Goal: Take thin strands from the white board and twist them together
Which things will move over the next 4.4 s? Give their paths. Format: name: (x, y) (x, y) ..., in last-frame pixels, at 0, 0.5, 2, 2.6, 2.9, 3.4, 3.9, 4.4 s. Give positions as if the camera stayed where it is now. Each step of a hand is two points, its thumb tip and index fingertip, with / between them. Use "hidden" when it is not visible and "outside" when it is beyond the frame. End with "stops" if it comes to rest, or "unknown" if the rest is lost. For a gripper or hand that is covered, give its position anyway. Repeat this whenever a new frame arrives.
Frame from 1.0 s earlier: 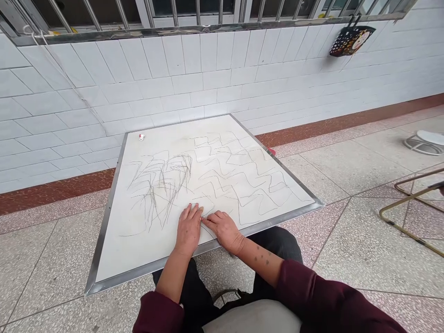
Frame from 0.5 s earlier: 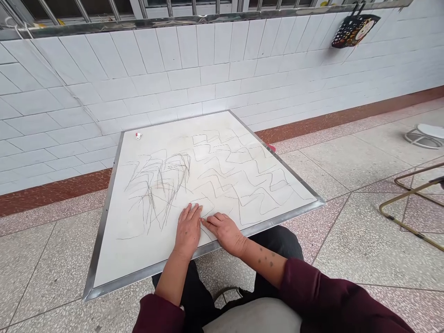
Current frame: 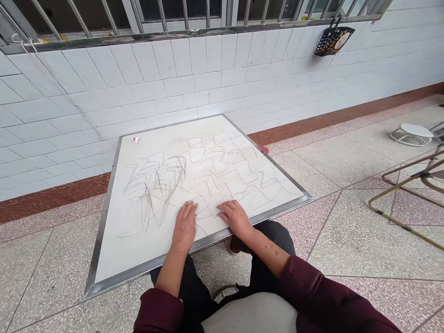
left hand: (194, 215)/(199, 205) (190, 217)/(197, 204) (171, 216)/(171, 203) (171, 215)/(171, 205) (168, 211)/(169, 203) (211, 221)/(209, 211) (219, 233)/(206, 213) (222, 236)/(212, 215)
right hand: (218, 213)/(217, 208) (221, 206)/(217, 205) (197, 218)/(197, 219) (211, 196)/(209, 196) (212, 207)/(209, 208) (216, 233)/(210, 230) (219, 249)/(217, 229) (223, 235)/(220, 223)

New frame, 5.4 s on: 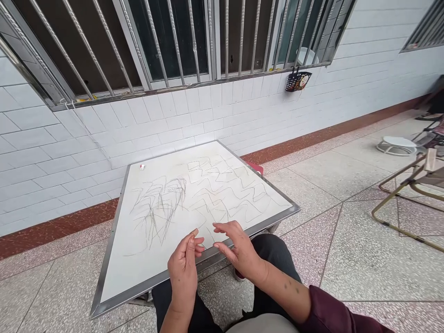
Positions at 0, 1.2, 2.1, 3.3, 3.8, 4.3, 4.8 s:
left hand: (194, 237)/(197, 231) (203, 243)/(206, 237) (200, 243)/(203, 233) (139, 248)/(137, 247) unknown
right hand: (214, 244)/(212, 226) (221, 251)/(216, 233) (225, 243)/(218, 236) (190, 169)/(190, 169) (183, 173)/(186, 171) (182, 172)/(184, 172) (164, 217)/(165, 218)

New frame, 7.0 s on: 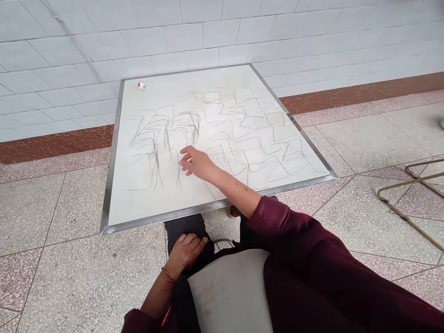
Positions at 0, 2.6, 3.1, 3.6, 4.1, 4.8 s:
thin bent wire strand: hidden hidden hidden (235, 212) (246, 219) (269, 247)

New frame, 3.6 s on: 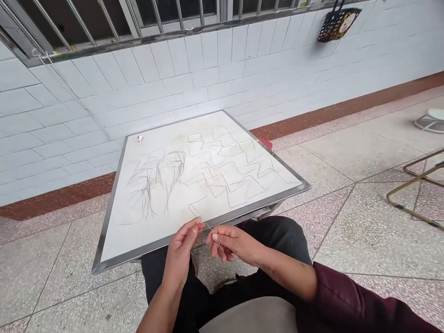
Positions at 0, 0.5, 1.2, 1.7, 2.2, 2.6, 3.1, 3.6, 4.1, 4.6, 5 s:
thin bent wire strand: (207, 227) (209, 229) (228, 250) (219, 235) (216, 234) (219, 232) (224, 232) (221, 229) (221, 231) (218, 234) (215, 242)
left hand: (196, 228)/(198, 221) (196, 226)/(191, 218) (218, 268)/(215, 236) (211, 245)/(201, 223) (205, 246)/(209, 232) (211, 239)/(217, 221) (206, 244)/(223, 225) (203, 249)/(213, 226) (211, 239)/(204, 220) (214, 235)/(210, 224) (210, 236)/(204, 225)
right hand: (210, 234)/(206, 243) (224, 227)/(218, 227) (229, 228)/(227, 227) (227, 231)/(226, 229) (227, 231)/(219, 231) (222, 231)/(221, 233) (225, 236)/(225, 245) (230, 232)/(230, 238) (226, 229)/(228, 227) (216, 239)/(219, 235) (214, 248)/(219, 249)

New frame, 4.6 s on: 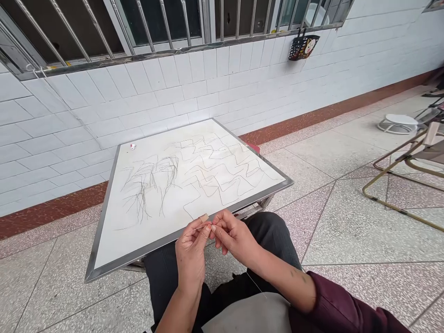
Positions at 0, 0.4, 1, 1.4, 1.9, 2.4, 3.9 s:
thin bent wire strand: (212, 226) (209, 233) (206, 238) (204, 233) (203, 231) stops
left hand: (208, 226)/(204, 217) (204, 227)/(199, 219) (200, 229)/(195, 218) (202, 229)/(200, 225) (200, 227)/(197, 224) (197, 227)/(195, 223) (198, 230)/(190, 222)
right hand: (210, 229)/(213, 227) (208, 237)/(213, 240) (207, 239)/(210, 245) (206, 237)/(206, 239) (206, 235)/(205, 236) stops

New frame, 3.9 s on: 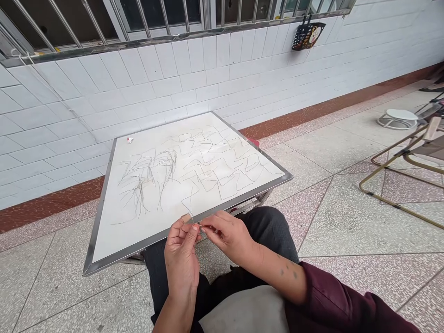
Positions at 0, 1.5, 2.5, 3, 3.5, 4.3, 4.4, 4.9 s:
thin bent wire strand: (198, 227) (198, 231) (199, 234) (200, 235) (199, 237) (197, 239) stops
left hand: (196, 225)/(188, 216) (196, 226)/(186, 215) (192, 229)/(182, 217) (193, 231)/(184, 216) (189, 231)/(178, 218) (188, 233)/(177, 221) (184, 232)/(173, 221) (169, 230)/(154, 218)
right hand: (205, 227)/(202, 229) (202, 234)/(200, 238) (203, 236)/(201, 235) (204, 238)/(200, 237) (203, 241)/(201, 239) (203, 244)/(203, 245) (204, 246)/(203, 246) (219, 239)/(218, 241)

